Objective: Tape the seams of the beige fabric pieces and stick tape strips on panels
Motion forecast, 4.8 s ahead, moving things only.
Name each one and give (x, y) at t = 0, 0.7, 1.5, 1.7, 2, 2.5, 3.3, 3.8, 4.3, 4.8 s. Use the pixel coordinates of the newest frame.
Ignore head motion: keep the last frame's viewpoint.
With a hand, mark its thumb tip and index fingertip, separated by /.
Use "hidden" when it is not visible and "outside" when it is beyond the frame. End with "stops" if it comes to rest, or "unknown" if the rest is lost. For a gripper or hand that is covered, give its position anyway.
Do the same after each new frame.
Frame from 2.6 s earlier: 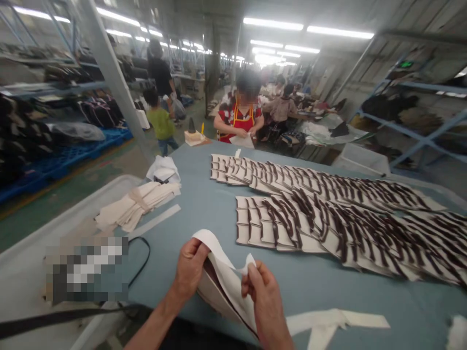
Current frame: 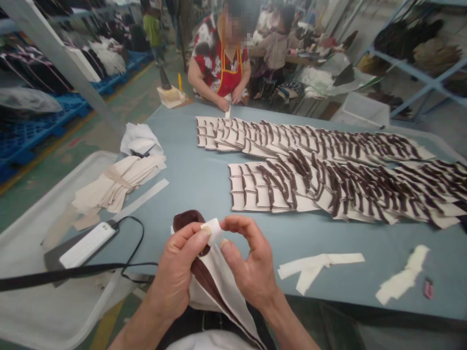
beige fabric piece with brown lining: (215, 282) (217, 270) (223, 263) (224, 261) (220, 258) (209, 255) (201, 256) (196, 252) (210, 231) (205, 236)
white tape strip: (213, 231) (220, 230) (222, 222) (221, 223) (219, 222) (213, 226) (218, 246) (220, 243) (246, 227) (212, 221)
left hand: (214, 230)/(210, 240) (221, 231)/(208, 248) (222, 226)/(218, 234) (220, 225)/(219, 235) (219, 224)/(218, 238) (209, 225)/(206, 241) (197, 237)/(194, 261) (194, 264)/(190, 282) (206, 223)/(214, 229) (208, 221)/(219, 224)
right hand: (221, 242)/(222, 226) (225, 226)/(225, 226) (226, 226)/(222, 219) (225, 227)/(218, 223) (223, 226)/(218, 227) (216, 232)/(210, 230) (219, 235)/(217, 249) (223, 228)/(223, 244) (233, 217)/(237, 233) (215, 215)/(221, 229)

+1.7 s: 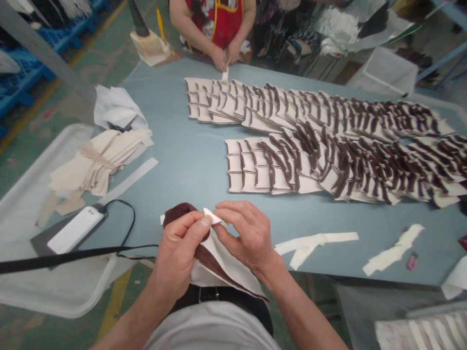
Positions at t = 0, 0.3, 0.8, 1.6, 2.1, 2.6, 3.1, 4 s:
beige fabric piece with brown lining: (215, 262) (211, 259) (199, 253) (190, 253) (186, 246) (197, 228) (190, 239) (183, 254)
white tape strip: (212, 217) (210, 215) (203, 220) (211, 234) (213, 232) (243, 234) (198, 221) (201, 225)
left hand: (211, 220)/(210, 230) (210, 219)/(209, 233) (199, 218)/(195, 236) (185, 231)/(182, 258) (183, 260)/(179, 279) (192, 220)/(204, 225) (193, 220)/(209, 220) (186, 235)/(199, 243)
right hand: (217, 221)/(209, 217) (215, 220)/(208, 221) (206, 227)/(199, 226) (212, 223)/(211, 237) (217, 217)/(217, 232) (225, 221)/(230, 240) (201, 213)/(210, 232) (195, 220)/(204, 237)

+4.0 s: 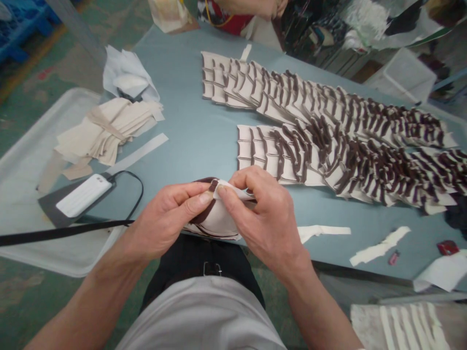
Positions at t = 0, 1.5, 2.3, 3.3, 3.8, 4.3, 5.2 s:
beige fabric piece with brown lining: (212, 214) (202, 209) (198, 205) (205, 198) (206, 196) (204, 195) (202, 183)
white tape strip: (230, 191) (221, 199) (231, 200) (219, 189) (223, 191) (218, 189) (226, 199)
left hand: (217, 197)/(223, 208) (212, 206)/(220, 206) (208, 203)/(218, 202) (207, 188)/(210, 192) (210, 190)/(214, 191) (201, 184)/(208, 185) (201, 179)/(216, 183)
right hand: (225, 184)/(233, 201) (220, 193)/(223, 212) (220, 190)/(225, 198) (227, 188)/(229, 188) (221, 198)/(224, 202) (225, 196)/(223, 201) (261, 212)/(261, 202)

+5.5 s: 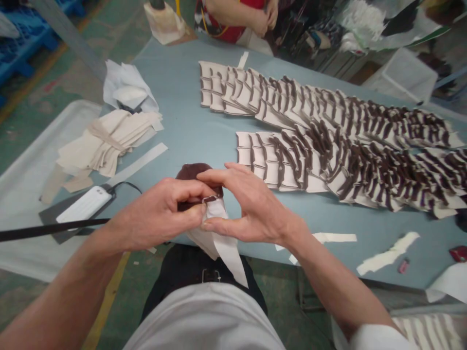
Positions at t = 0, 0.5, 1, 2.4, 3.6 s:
beige fabric piece with brown lining: (203, 214) (202, 222) (203, 230) (197, 274) (214, 337)
white tape strip: (226, 243) (210, 247) (204, 247) (201, 303) outside
left hand: (204, 210)/(214, 217) (196, 214)/(201, 211) (190, 213)/(203, 215) (198, 261)/(171, 261) (202, 317)/(189, 311)
right hand: (201, 221)/(198, 187) (198, 216)/(221, 212) (200, 217)/(215, 220) (202, 270)/(208, 270) (209, 305)/(226, 311)

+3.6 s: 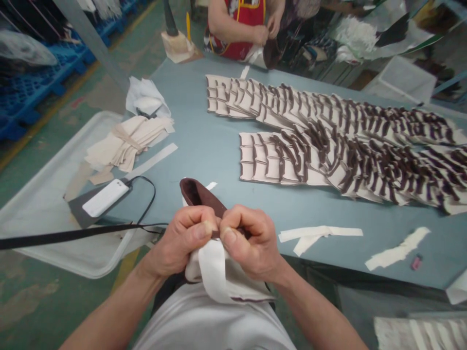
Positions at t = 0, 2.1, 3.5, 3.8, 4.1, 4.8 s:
beige fabric piece with brown lining: (219, 253) outside hidden hidden hidden hidden
white tape strip: (214, 270) outside hidden hidden hidden hidden
left hand: (210, 224)/(200, 244) outside/(12, 157) unknown
right hand: (215, 233)/(228, 243) (228, 204)/(231, 211) (262, 241)/(262, 249) (258, 226)/(259, 233) (260, 229)/(260, 232) (319, 235)/(320, 237)

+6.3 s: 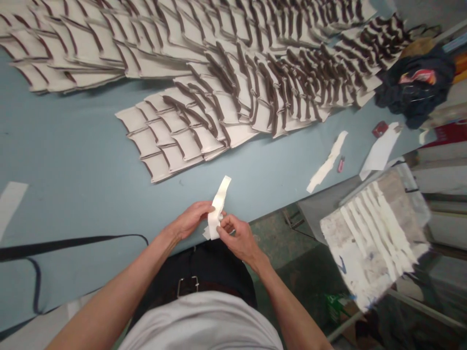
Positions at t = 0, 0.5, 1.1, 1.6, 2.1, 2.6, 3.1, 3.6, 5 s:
bunch of white tape strips: (217, 207) (171, 201) (111, 236) (93, 285) (102, 301) (113, 257) (64, 282) outside (41, 332)
left hand: (221, 205)/(222, 211) (161, 210)/(170, 213) (129, 228)/(151, 210) (98, 235)/(134, 218) (135, 236)/(158, 219) (66, 210)/(45, 213) (6, 215)/outside outside (94, 235)/(147, 223)
right hand: (218, 228)/(221, 231) (205, 220)/(209, 212) (153, 264)/(156, 262) (142, 268)/(162, 275) (110, 270)/(146, 277) (142, 268)/(152, 263) (115, 297)/(139, 264) (136, 273)/(174, 272) (85, 329)/(88, 318)

